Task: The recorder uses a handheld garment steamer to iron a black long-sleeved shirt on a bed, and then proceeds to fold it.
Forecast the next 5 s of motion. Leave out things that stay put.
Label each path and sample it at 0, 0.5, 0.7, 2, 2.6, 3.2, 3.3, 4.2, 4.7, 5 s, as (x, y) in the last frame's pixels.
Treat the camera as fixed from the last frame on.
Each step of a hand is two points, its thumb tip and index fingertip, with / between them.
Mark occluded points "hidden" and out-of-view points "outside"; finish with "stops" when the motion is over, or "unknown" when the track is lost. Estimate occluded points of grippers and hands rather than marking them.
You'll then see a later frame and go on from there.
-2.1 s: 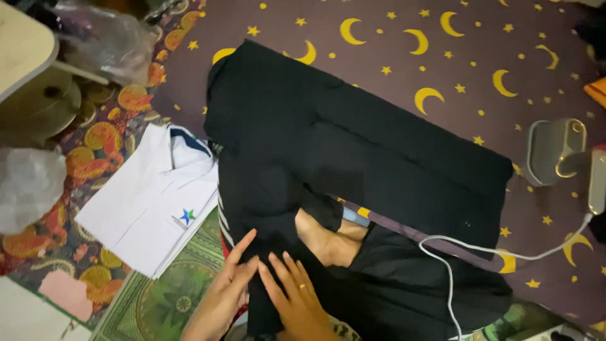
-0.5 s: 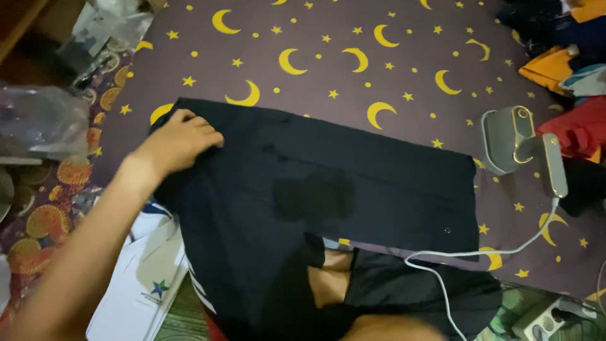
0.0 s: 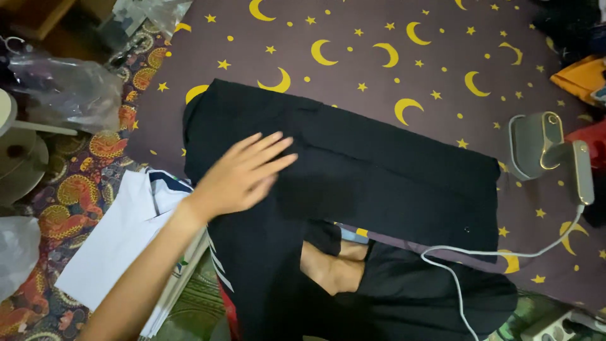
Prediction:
black long-sleeved shirt: (331, 170) (326, 173) (326, 173) (326, 173) (329, 165) (333, 160) (334, 161) (321, 160) stops
left hand: (265, 180)/(290, 157) (284, 271)/(302, 246) (274, 278)/(293, 268) (256, 274)/(272, 257) (256, 118)/(256, 124) (263, 104)/(254, 93) (268, 96)/(265, 85) (346, 135)/(329, 108) (367, 154)/(366, 126) (320, 133)/(316, 110)

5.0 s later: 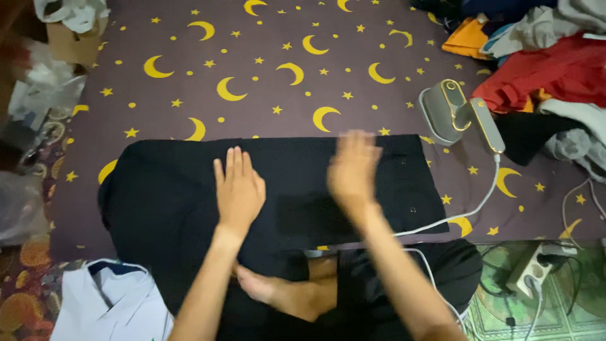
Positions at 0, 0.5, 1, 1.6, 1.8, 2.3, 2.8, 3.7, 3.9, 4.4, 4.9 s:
gray and gold handheld garment steamer: (456, 116) (456, 116) (456, 116) (467, 122) (458, 107) (271, 176) (267, 172) (291, 170) (265, 163) (377, 160) (314, 172)
left hand: (257, 174)/(245, 152) (269, 169)/(254, 147) (332, 175)/(317, 149) (268, 176)/(250, 151) (219, 169)/(196, 143) (189, 152)/(169, 139) (166, 145)/(163, 145) (212, 157)/(201, 134) (199, 152)/(190, 131) (216, 158)/(194, 137) (202, 160)/(194, 141)
right hand: (335, 162)/(345, 137) (358, 173)/(364, 149) (443, 139)/(469, 124) (494, 106)/(481, 122) (490, 98)/(474, 110) (277, 191)/(289, 195) (273, 189)/(282, 187) (301, 188)/(308, 193) (277, 181)/(285, 182) (380, 175)/(388, 176) (324, 190)/(330, 191)

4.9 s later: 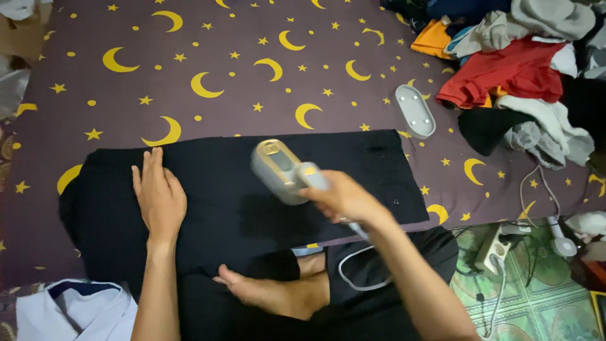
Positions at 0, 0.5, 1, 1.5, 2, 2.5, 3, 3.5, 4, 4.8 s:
gray and gold handheld garment steamer: (289, 175) (292, 172) (343, 169) (259, 155) (359, 151) (290, 163) (300, 162) (353, 162) (389, 137) (429, 103)
left hand: (167, 170)/(156, 149) (169, 167)/(153, 150) (170, 170)/(154, 152) (167, 171)/(149, 152) (170, 172)/(152, 153) (169, 171)/(151, 152) (171, 165)/(153, 146) (174, 162)/(157, 146) (176, 162)/(158, 146) (376, 209)/(373, 177)
right hand: (302, 193)/(307, 193) (308, 190)/(318, 184) (354, 186)/(362, 191) (270, 171)/(280, 172) (363, 160)/(370, 169) (301, 179)/(306, 180) (312, 180)/(315, 177) (373, 151)/(366, 185) (410, 140)/(406, 160) (442, 110)/(461, 106)

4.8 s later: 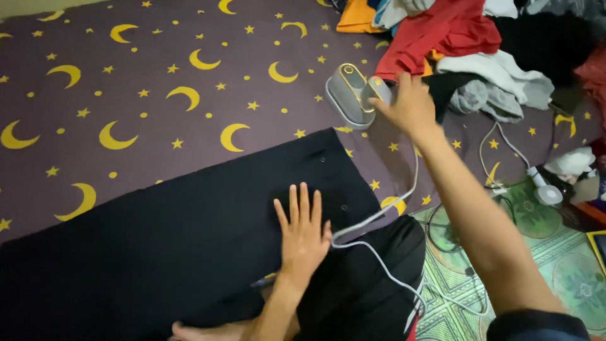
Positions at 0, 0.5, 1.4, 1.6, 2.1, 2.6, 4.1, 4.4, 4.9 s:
black long-sleeved shirt: (189, 242) (189, 242) (244, 224) (245, 232) (245, 233) (229, 249) (249, 216) (244, 217) (238, 224)
left hand: (330, 225)/(317, 193) (359, 230)/(360, 199) (365, 203)/(345, 160) (337, 218)/(316, 177) (236, 276)/(224, 272) (177, 326)/(180, 309) (154, 174)/(152, 179) (137, 179)/(141, 185) (154, 197)/(140, 191)
right hand: (374, 100)/(393, 91) (404, 232)/(412, 223) (335, 122)/(338, 97) (304, 117)/(301, 98) (127, 240)/(142, 200) (270, 200)/(276, 170) (287, 166)/(291, 143) stops

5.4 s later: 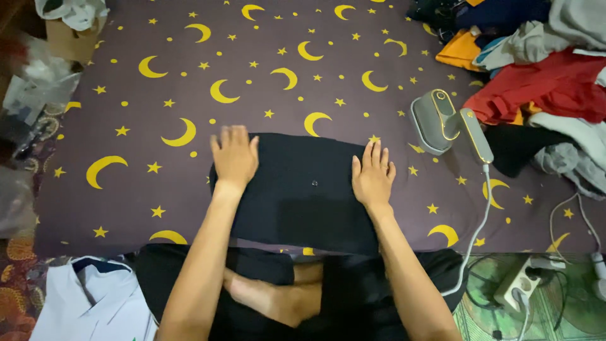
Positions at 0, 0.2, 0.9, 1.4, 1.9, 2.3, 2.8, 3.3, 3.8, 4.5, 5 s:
gray and gold handheld garment steamer: (448, 126) (448, 126) (448, 126) (448, 126) (448, 126) (448, 126) (448, 126) (456, 127) (325, 164) (319, 167) (281, 159)
left hand: (255, 140)/(239, 129) (272, 158)/(261, 137) (269, 193)/(262, 174) (271, 192)/(262, 178) (264, 174)/(257, 166) (299, 169)/(286, 145) (284, 169)/(271, 147) (268, 170)/(261, 149) (246, 169)/(248, 146) (264, 218)/(253, 194) (259, 216)/(246, 192)
right hand: (356, 161)/(372, 144) (356, 162)/(373, 145) (323, 193)/(332, 181) (322, 191)/(330, 180) (323, 189)/(330, 174) (323, 163)/(330, 144) (447, 128)/(470, 117) (480, 114)/(473, 140) (349, 169)/(360, 171) (346, 174)/(353, 177) (298, 167)/(312, 167)

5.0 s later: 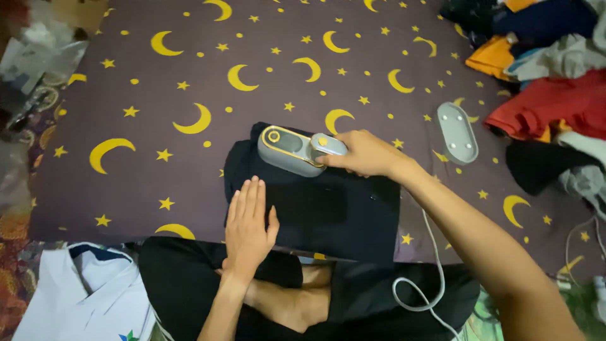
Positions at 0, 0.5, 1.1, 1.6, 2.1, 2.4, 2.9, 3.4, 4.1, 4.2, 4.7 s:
gray and gold handheld garment steamer: (299, 151) (372, 151) (380, 165) (322, 159) (279, 228) (303, 222) (390, 236) (314, 211) (409, 226) (410, 227) (409, 216)
left hand: (271, 209)/(259, 182) (271, 207)/(260, 181) (253, 206)/(253, 187) (236, 213)/(222, 199) (207, 260)/(203, 249) (258, 245)/(252, 225) (245, 241)/(237, 219) (225, 243)/(209, 230) (244, 244)/(251, 221) stops
right hand: (320, 162)/(331, 162) (391, 164)/(406, 171) (409, 177)/(414, 180) (345, 177)/(353, 176) (299, 253)/(308, 242) (314, 254)/(332, 251) (402, 270)/(410, 264) (326, 247)/(338, 239) (425, 259)/(429, 246) (426, 259)/(434, 250) (448, 226)/(440, 256)

